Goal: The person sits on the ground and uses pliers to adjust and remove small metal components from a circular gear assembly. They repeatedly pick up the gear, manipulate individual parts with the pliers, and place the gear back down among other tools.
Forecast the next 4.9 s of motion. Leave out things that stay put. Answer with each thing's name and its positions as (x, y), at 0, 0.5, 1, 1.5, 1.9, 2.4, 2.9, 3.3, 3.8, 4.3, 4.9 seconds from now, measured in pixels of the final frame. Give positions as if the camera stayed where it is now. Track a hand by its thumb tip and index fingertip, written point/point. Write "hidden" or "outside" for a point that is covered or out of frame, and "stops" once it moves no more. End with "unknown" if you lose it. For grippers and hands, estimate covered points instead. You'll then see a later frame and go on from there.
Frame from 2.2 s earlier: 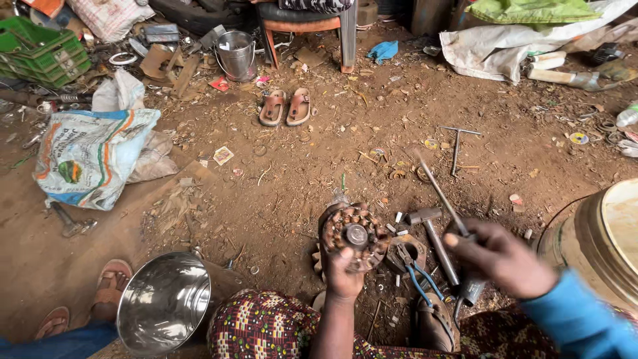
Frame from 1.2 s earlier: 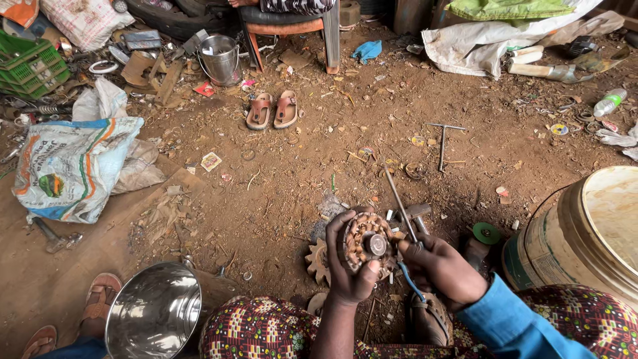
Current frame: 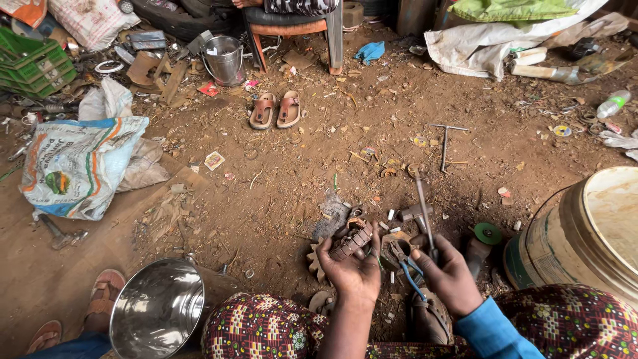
round motor stator with copper windings: (354, 239) (368, 241) (389, 247) (390, 264) (380, 239) (371, 233) (368, 233) (366, 235) (367, 240) (386, 254) (398, 261)
long screwdriver with dark handle: (428, 229) (402, 216) (423, 221) (382, 239) (420, 214) (414, 287) (402, 287) (386, 295) (400, 287) (410, 275) (411, 285)
left hand: (328, 237)/(348, 223) (330, 238)/(367, 225) (359, 239)/(388, 235) (373, 235)/(397, 241) (354, 233)/(365, 211) (347, 232)/(349, 209) (345, 232)/(348, 207) (337, 232)/(344, 209) (340, 230)/(352, 211) (356, 232)/(387, 220) (364, 239)/(391, 224)
right hand: (413, 252)/(413, 246) (387, 250)/(402, 216) (399, 261)/(411, 217) (399, 273)/(394, 225) (432, 239)/(431, 227) (434, 314)/(428, 285) (420, 315)/(410, 284) (395, 324)/(396, 297) (417, 309)/(415, 291) (433, 298)/(430, 299) (432, 302)/(431, 312)

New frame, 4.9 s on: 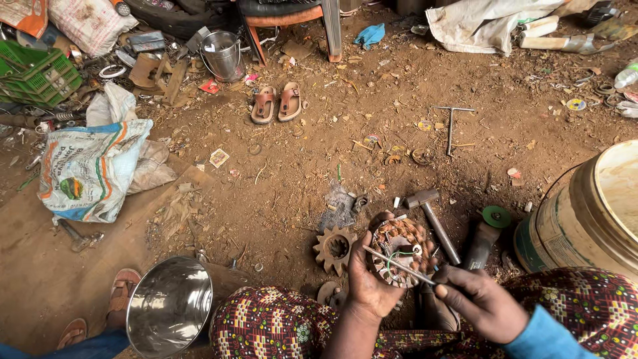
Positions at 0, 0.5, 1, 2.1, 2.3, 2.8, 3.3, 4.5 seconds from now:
round motor stator with copper windings: (401, 251) (394, 251) (393, 251) (386, 247) (388, 248) (385, 250) (384, 251) (366, 243)
long screwdriver with dark handle: (416, 274) (421, 279) (414, 285) (418, 289) (420, 286) (410, 290) (406, 292) (419, 284)
left hand: (365, 230)/(392, 215) (362, 234)/(385, 216) (360, 233)/(382, 216) (355, 234)/(373, 214) (358, 234)/(378, 215) (353, 236)/(371, 216) (354, 239)/(369, 217) (350, 238)/(350, 204)
right hand: (437, 291)/(438, 300) (451, 301)/(447, 303) (434, 307)/(432, 310) (436, 308)/(433, 309) (443, 306)/(449, 320) (426, 309)/(424, 316) (420, 312)/(417, 300) (445, 312)/(444, 318)

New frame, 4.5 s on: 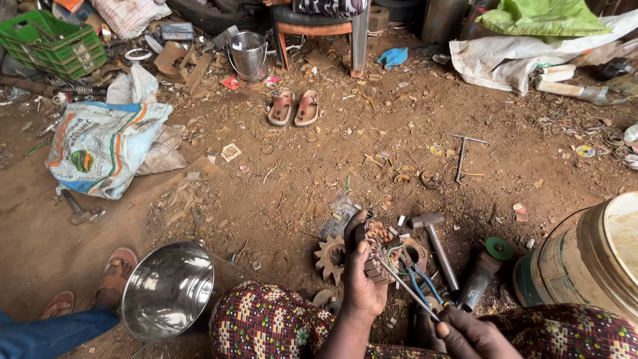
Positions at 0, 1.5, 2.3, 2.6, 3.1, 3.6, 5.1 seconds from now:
round motor stator with copper windings: (377, 251) (376, 248) (377, 251) (384, 256) (371, 247) (367, 249) (388, 242)
long screwdriver with dark handle: (419, 300) (435, 287) (457, 256) (461, 254) (450, 264) (434, 253) hidden
left hand: (362, 245)/(363, 212) (390, 261)/(363, 215) (403, 271)/(374, 220) (408, 284)/(381, 226) (396, 267)/(367, 217) (383, 248)/(358, 217) (403, 253)/(386, 218)
right hand: (443, 331)/(441, 337) (463, 314)/(458, 310) (494, 268)/(490, 258) (502, 259)/(510, 255) (485, 278)/(479, 267) (430, 250)/(432, 240) (395, 236)/(389, 220)

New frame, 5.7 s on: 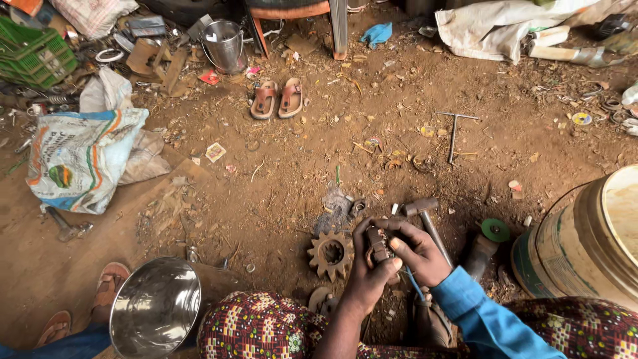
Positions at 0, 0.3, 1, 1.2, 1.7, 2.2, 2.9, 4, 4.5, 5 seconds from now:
round motor stator with copper windings: (379, 245) (378, 249) (366, 249) (358, 239) (370, 239) (368, 238) (366, 239) (372, 242) (367, 269) (377, 277)
left hand: (394, 261)/(371, 218) (396, 264)/(371, 219) (336, 230)/(361, 229) (337, 229)/(357, 234) (356, 224)/(358, 225) (353, 232)/(351, 232) (370, 239)/(353, 232) (379, 245)/(358, 232) (364, 259)/(350, 260) (372, 267)/(358, 269)
right hand: (392, 241)/(381, 223) (389, 245)/(379, 227) (427, 206)/(418, 201) (409, 252)/(431, 236) (397, 282)/(409, 263) (376, 239)/(382, 225) (382, 238)/(388, 239) (389, 243)/(388, 249) (407, 261)/(426, 249) (402, 298)/(421, 271)

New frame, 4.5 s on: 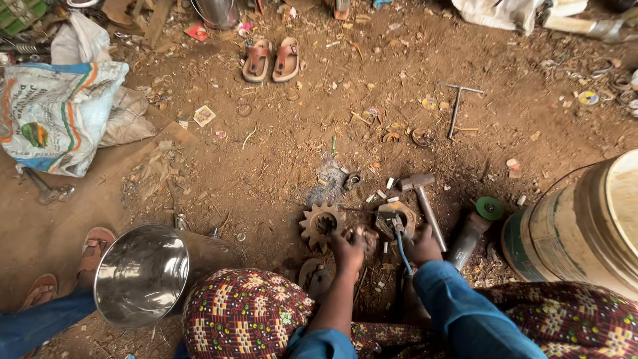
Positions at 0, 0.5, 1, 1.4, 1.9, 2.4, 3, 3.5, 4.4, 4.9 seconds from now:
round motor stator with copper windings: (363, 240) (371, 247) (371, 243) (371, 240) (371, 240) (366, 241) (373, 252) hidden hidden hidden
blue-handled pliers: (402, 240) (402, 240) (402, 248) (408, 264) (399, 258) (392, 252) (381, 262) (371, 256) (373, 266) (376, 271)
left hand: (360, 231)/(345, 231) (366, 237)/(352, 238) (376, 249)/(359, 232) (375, 256)/(358, 233) (363, 259)/(353, 236) (370, 243)/(359, 253) (372, 257)/(369, 267) (381, 250)/(376, 264) (388, 285)/(353, 254) (397, 279)/(364, 262)
right hand: (402, 234)/(422, 222) (394, 268)/(414, 243) (401, 264)/(409, 246) (409, 279)/(405, 261) (409, 277)/(402, 262) (391, 284)/(396, 251) (362, 291)/(374, 261) (375, 287)/(374, 259) (370, 271)/(366, 261) (367, 273)/(364, 268)

